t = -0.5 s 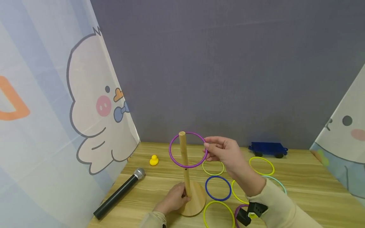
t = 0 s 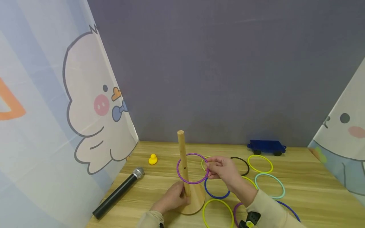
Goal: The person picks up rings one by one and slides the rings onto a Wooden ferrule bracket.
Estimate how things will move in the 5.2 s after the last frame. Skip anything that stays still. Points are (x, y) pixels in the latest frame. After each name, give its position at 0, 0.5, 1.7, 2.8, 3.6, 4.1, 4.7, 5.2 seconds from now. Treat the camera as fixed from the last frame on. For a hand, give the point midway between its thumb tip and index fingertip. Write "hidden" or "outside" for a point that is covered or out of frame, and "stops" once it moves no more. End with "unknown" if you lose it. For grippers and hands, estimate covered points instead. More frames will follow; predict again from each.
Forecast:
purple plastic ring: (193, 168) (192, 189) (189, 194) stops
yellow plastic ring: (218, 216) (218, 216) (218, 216) (186, 156) (190, 182) (191, 192) stops
left hand: (188, 201) (180, 203) stops
right hand: (205, 166) (203, 187) (228, 210) (203, 151) (202, 182) (207, 186) (231, 184) (229, 178)

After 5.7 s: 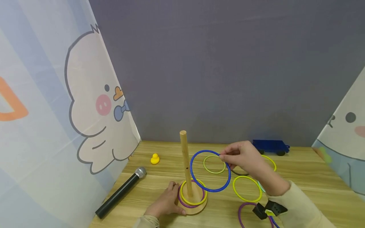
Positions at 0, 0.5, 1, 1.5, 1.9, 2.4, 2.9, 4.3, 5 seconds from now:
blue plastic ring: (210, 171) (192, 144) (193, 162) (193, 189) (197, 187) stops
purple plastic ring: (255, 218) (255, 218) (255, 218) (255, 218) (255, 218) (256, 219) (251, 218) (191, 142) (191, 179)
right hand: (221, 160) (205, 136) (204, 157) (204, 185) (213, 187) (255, 209) (259, 209) (207, 137) (203, 174)

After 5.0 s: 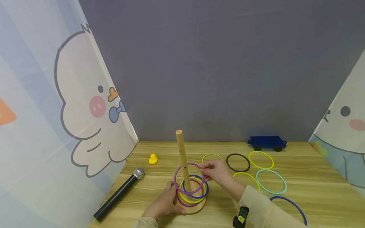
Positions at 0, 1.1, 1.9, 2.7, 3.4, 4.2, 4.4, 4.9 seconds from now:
purple plastic ring: (189, 179) (191, 190) stops
light green plastic ring: (213, 162) (214, 163) (215, 179) (221, 175) (215, 165) (194, 142) (188, 142) (192, 162)
right hand: (200, 173) (217, 179) (228, 176) (232, 172) (228, 157) (210, 132) (203, 133) (204, 155)

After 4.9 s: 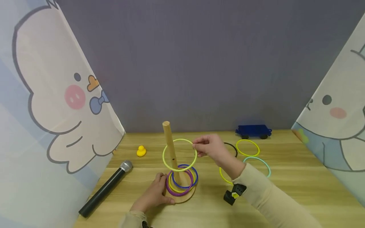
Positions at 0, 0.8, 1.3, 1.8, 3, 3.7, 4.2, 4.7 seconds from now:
light green plastic ring: (180, 155) (180, 178) stops
blue plastic ring: (270, 199) (270, 199) (270, 199) (270, 199) (263, 197) (222, 177) (194, 171) (174, 151)
right hand: (192, 148) (190, 174) (206, 173) (249, 182) (275, 195) (235, 171) (208, 162) (192, 141)

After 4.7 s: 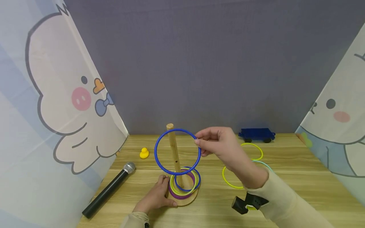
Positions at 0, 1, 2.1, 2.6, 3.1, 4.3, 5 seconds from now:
blue plastic ring: (177, 152) (185, 178) stops
turquoise plastic ring: (261, 172) (261, 172) (260, 172) (262, 176) (261, 174) (194, 173) (178, 140)
right hand: (195, 143) (195, 174) (268, 175) (281, 186) (278, 174) (209, 164) (196, 137)

